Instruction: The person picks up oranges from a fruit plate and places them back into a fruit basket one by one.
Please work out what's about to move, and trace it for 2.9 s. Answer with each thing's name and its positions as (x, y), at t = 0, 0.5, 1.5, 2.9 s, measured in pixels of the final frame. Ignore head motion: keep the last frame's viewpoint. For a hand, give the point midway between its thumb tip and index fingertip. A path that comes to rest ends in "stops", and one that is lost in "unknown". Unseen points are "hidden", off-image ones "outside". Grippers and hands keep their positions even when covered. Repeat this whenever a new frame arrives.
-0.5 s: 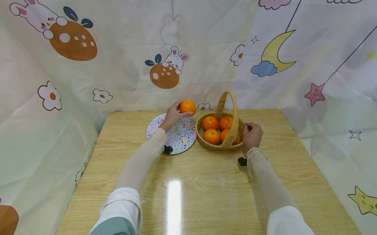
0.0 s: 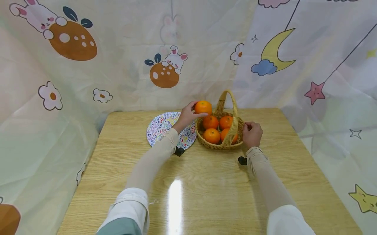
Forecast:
orange: (203, 108) (215, 113) (220, 118) (222, 122)
left hand: (205, 107) (217, 111) (223, 116) (221, 120)

